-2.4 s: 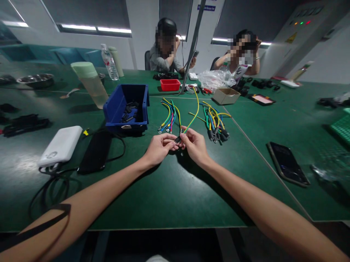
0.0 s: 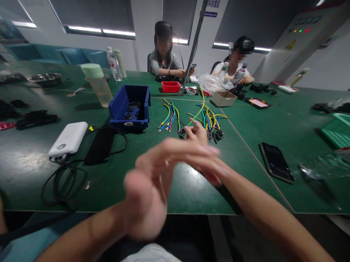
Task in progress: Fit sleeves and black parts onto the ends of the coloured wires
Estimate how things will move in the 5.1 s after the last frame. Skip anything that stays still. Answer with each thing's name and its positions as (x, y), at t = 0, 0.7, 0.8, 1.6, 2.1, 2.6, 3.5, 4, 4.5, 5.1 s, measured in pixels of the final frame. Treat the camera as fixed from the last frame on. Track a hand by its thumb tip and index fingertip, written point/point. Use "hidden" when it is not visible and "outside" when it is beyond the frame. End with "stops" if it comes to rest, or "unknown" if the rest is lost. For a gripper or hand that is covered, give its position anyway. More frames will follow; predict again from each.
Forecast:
yellow-green wire with black sleeve: (199, 111) (207, 101) (206, 102) (209, 116) hidden hidden hidden hidden hidden hidden
right hand: (185, 127)/(188, 120) (197, 121)/(199, 114) (198, 121)/(200, 115) (211, 122)/(213, 124) (211, 125)/(212, 128) (212, 126)/(213, 128) (210, 123)/(214, 125) (191, 128)/(192, 128) (183, 131)/(183, 130) (179, 128)/(179, 130)

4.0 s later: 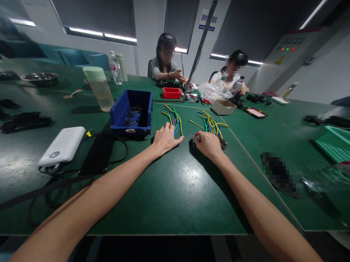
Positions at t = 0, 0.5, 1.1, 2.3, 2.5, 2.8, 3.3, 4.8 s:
red wire: (175, 122) (175, 122) (177, 120) (182, 121) (185, 123) (191, 130) (196, 130) (197, 130)
left hand: (184, 137)/(175, 128) (180, 138)/(177, 131) (175, 132)/(177, 128) (175, 130)/(177, 125) (177, 132)/(180, 127) (178, 137)/(184, 132) (179, 135)/(184, 133) (143, 114)/(141, 111)
right hand: (196, 137)/(196, 136) (187, 140)/(186, 138) (183, 137)/(183, 138) (188, 136)/(185, 132) (189, 131)/(185, 132) (191, 127)/(186, 131) (200, 125)/(196, 132) (193, 126)/(193, 131)

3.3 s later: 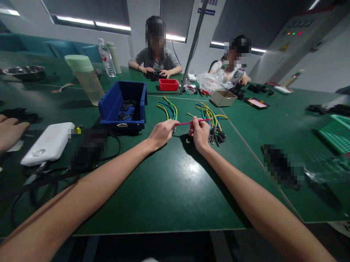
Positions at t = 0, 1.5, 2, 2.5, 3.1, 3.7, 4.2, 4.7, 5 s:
black sleeve: hidden hidden hidden hidden (136, 99) (175, 108) (178, 121) (173, 119) (174, 122)
left hand: (174, 128)/(180, 126) (135, 107)/(133, 104) (136, 118)/(135, 113) (135, 116)/(135, 111) (137, 100)/(132, 99) (176, 110)/(178, 108) (181, 124)/(180, 120) (176, 119)/(175, 120) (178, 123)/(178, 125)
right hand: (196, 116)/(192, 125) (190, 119)/(189, 124) (189, 119)/(188, 125) (188, 119)/(189, 125) (188, 119)/(188, 125) (188, 119)/(188, 125) (189, 119)/(188, 125) (190, 118)/(189, 124) (197, 116)/(193, 124)

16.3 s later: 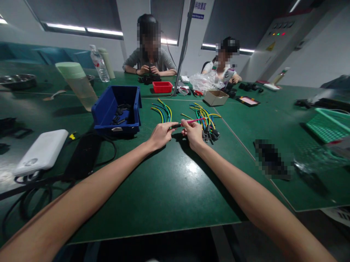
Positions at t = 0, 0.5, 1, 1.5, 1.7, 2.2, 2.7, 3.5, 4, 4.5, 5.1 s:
red wire: (193, 122) (193, 121) (192, 121) (192, 121) (191, 121) (192, 121) (191, 121) (192, 117) (186, 117) (207, 110) (212, 115)
black sleeve: (177, 126) (177, 125) (176, 125) (176, 125) (176, 125) (177, 126) (178, 129) (182, 128) (184, 132) hidden hidden
left hand: (175, 130)/(179, 125) (175, 130)/(180, 124) (176, 130)/(180, 124) (176, 130)/(180, 124) (176, 130)/(181, 124) (177, 131)/(180, 126) (177, 132)/(180, 127) (168, 129)/(167, 125) (164, 128)/(167, 126) (162, 127)/(166, 124) (161, 127)/(168, 123)
right hand: (183, 119)/(183, 124) (182, 120)/(182, 124) (181, 120)/(181, 123) (181, 120)/(181, 123) (181, 121)/(180, 124) (182, 121)/(181, 123) (181, 121)/(183, 122) (185, 119)/(189, 114) (182, 124)/(182, 118) (205, 116)/(204, 112) (211, 120)/(210, 117)

